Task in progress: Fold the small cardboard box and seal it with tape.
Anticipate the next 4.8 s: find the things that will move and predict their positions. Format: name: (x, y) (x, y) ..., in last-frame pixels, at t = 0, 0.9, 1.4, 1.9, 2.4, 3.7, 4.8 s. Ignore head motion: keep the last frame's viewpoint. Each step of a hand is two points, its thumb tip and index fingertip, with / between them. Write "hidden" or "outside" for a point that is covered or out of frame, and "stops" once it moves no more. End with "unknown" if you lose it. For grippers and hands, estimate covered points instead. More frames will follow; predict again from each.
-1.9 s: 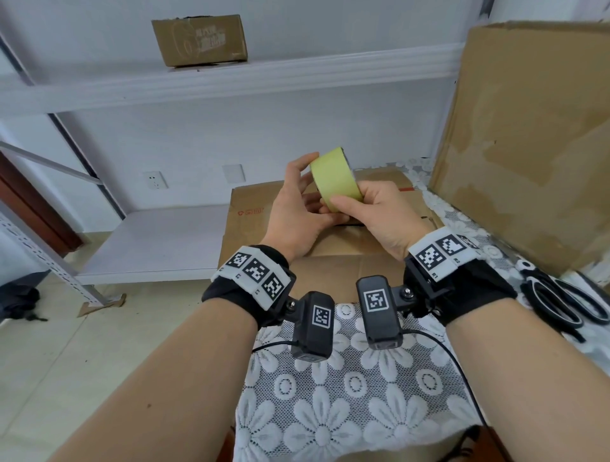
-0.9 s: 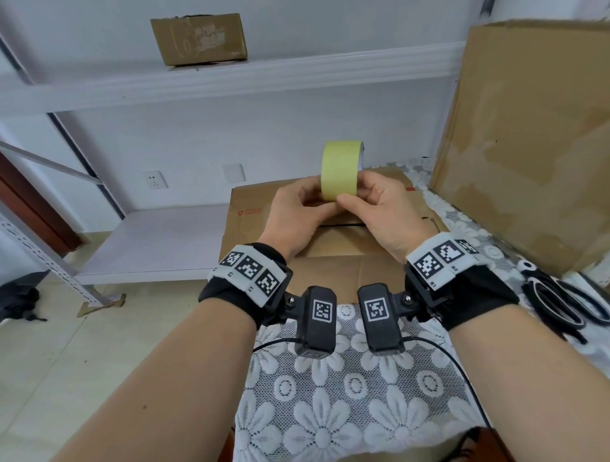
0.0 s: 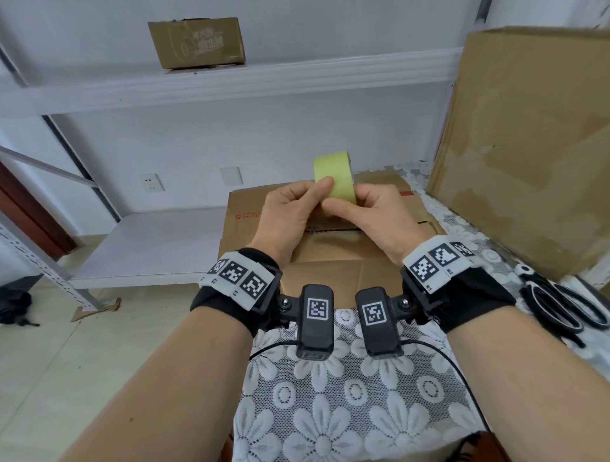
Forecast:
yellow tape roll: (335, 176) (335, 182) (337, 182) (339, 178) (340, 178) (345, 184) (342, 189)
left hand: (329, 180)/(335, 201) (328, 170)/(322, 199) (340, 182)/(328, 191) (328, 170)/(326, 196) (319, 170)/(342, 200) (320, 171)/(339, 199) (333, 174)/(334, 195)
right hand: (325, 203)/(325, 206) (321, 210)/(320, 215) (323, 210)/(321, 213) (318, 209)/(333, 214) (330, 205)/(345, 208) (332, 203)/(356, 212) (333, 199)/(338, 219)

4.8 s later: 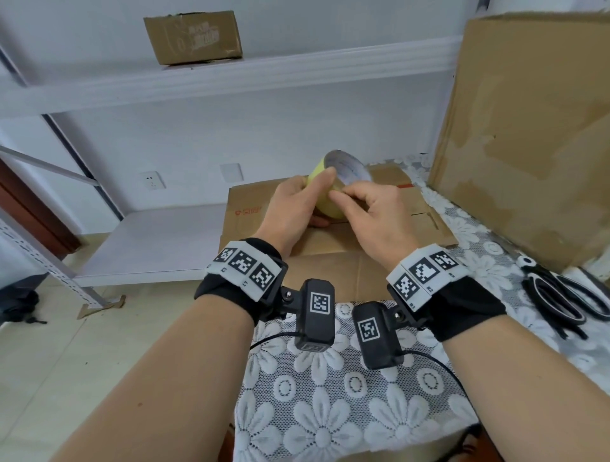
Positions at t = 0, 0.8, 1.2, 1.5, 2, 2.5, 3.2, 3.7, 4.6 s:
right hand: (330, 192)/(336, 212) (332, 197)/(342, 220) (333, 201)/(351, 220) (334, 204)/(351, 219) (328, 194)/(337, 215) (332, 205)/(337, 219) (335, 204)/(349, 221) (330, 195)/(341, 218) (333, 197)/(322, 205)

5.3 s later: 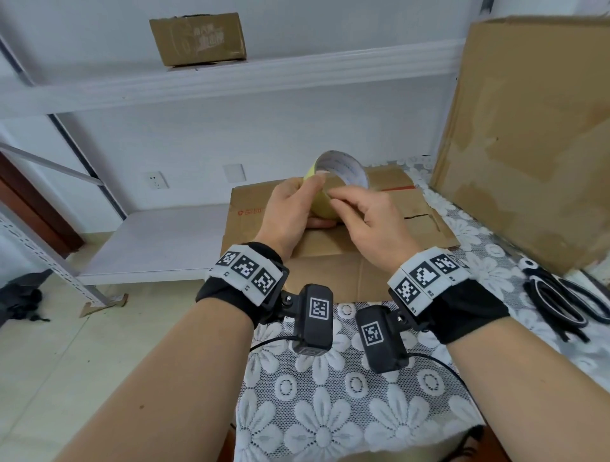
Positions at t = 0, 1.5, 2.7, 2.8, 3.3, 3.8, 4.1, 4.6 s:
yellow tape roll: (336, 182) (326, 182) (331, 184) (326, 185) (323, 183) (328, 182) stops
left hand: (323, 176)/(334, 191) (309, 184)/(320, 175) (315, 174)/(315, 161) (305, 175)/(306, 163) (302, 171)/(302, 163) (323, 168)/(309, 159) stops
right hand: (334, 201)/(321, 197) (318, 201)/(337, 189) (339, 199)/(342, 202) (346, 195)/(350, 200) (345, 189)/(341, 187) (331, 195)/(332, 191) (336, 197)/(341, 200) (328, 204)/(344, 197)

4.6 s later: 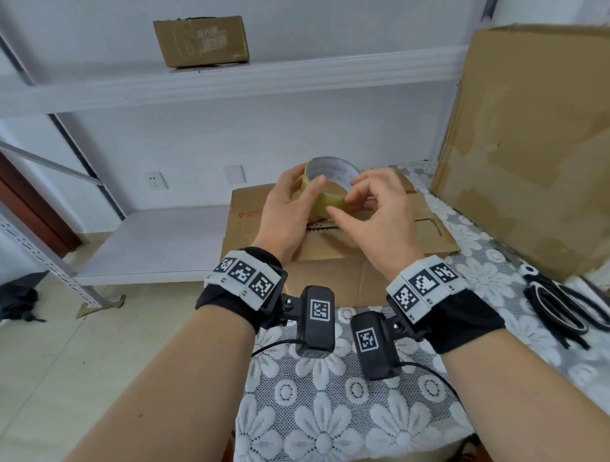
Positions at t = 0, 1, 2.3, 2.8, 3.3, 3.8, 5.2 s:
yellow tape roll: (331, 186) (332, 187) (340, 181) (340, 182) (349, 177) (344, 186) (352, 183)
left hand: (325, 174)/(310, 163) (318, 174)/(307, 166) (329, 191)/(297, 174) (326, 186)/(307, 176) (348, 202)/(341, 189) (306, 183)/(307, 183) (299, 173)/(306, 188)
right hand: (330, 208)/(347, 202) (348, 207)/(358, 213) (353, 204)/(361, 204) (354, 202)/(363, 201) (349, 203)/(354, 196) (337, 202)/(373, 145) (355, 194)/(360, 182)

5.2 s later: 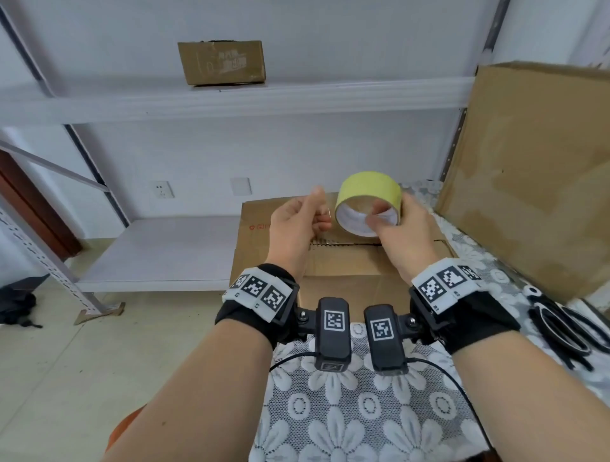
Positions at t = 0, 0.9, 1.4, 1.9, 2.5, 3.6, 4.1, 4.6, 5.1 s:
yellow tape roll: (368, 203) (354, 215) (348, 218) (346, 220) (347, 219) (349, 219) (380, 217) stops
left hand: (319, 192)/(325, 207) (283, 222)/(288, 234) (276, 242)/(274, 251) (272, 249)/(277, 256) (294, 251)/(297, 271) (348, 282)/(327, 217) (346, 282)/(325, 213) (352, 283)/(338, 217) (360, 284)/(347, 216)
right hand: (370, 213)/(375, 203) (380, 220)/(361, 203) (365, 215)/(353, 209) (359, 211)/(353, 213) (360, 210)/(360, 218) (368, 216)/(365, 217) (415, 217)/(399, 203) (398, 214)/(404, 216) (407, 221)/(403, 217)

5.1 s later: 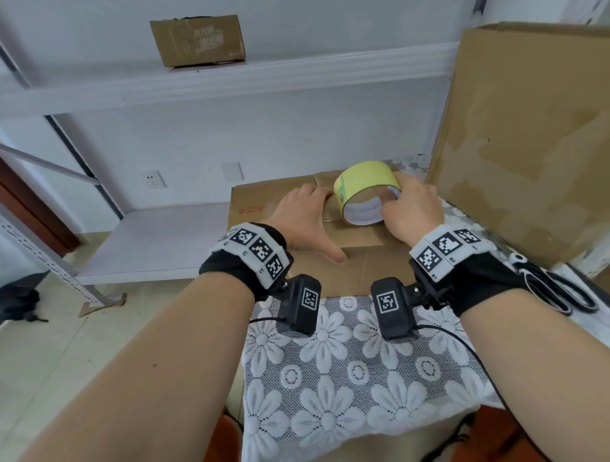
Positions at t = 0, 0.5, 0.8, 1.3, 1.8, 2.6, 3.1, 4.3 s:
yellow tape roll: (367, 192) (384, 192) (383, 190) (398, 191) (398, 190) (417, 188) (415, 188) (448, 188)
left hand: (345, 258)/(331, 193) (349, 258)/(333, 190) (362, 258)/(341, 191) (361, 258)/(346, 190) (373, 261)/(351, 199) (389, 257)/(370, 183) (394, 259)/(373, 191) (410, 257)/(380, 188)
right hand: (390, 194)/(386, 191) (416, 191)/(402, 171) (396, 193)/(403, 203) (419, 191)/(411, 191) (408, 197)/(403, 195) (443, 186)/(431, 184) (423, 191)/(421, 199) (455, 190)/(439, 199)

